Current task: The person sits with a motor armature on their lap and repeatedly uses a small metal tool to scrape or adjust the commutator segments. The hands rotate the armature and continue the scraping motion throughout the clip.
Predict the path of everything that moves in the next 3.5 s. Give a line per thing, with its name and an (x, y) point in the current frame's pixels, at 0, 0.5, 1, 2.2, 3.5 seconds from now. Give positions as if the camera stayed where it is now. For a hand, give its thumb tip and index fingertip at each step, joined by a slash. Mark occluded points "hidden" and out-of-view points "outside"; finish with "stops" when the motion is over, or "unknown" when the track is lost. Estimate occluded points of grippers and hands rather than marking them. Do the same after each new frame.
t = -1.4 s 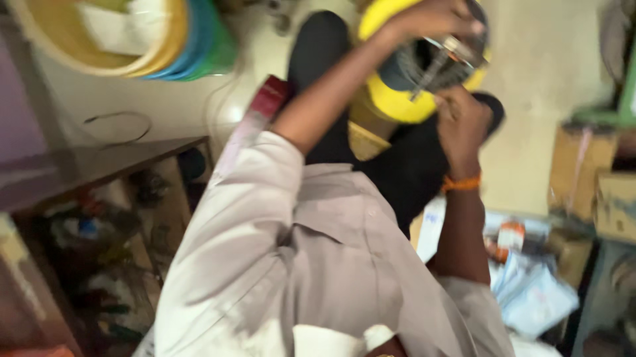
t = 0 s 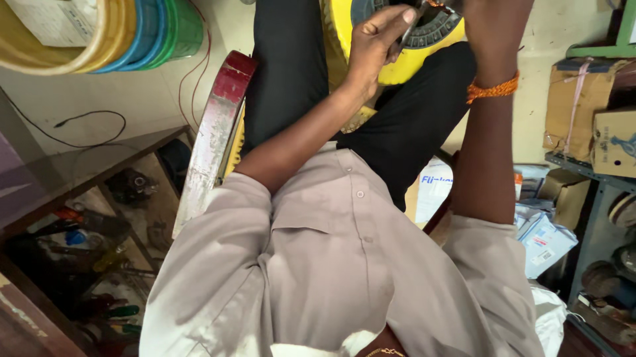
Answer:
motor armature with metal shaft: (427, 6) outside (438, 0) (441, 4) outside
left hand: (410, 18)/(415, 14) (427, 5)/outside (436, 15)/outside (437, 17)/outside (436, 5)/outside

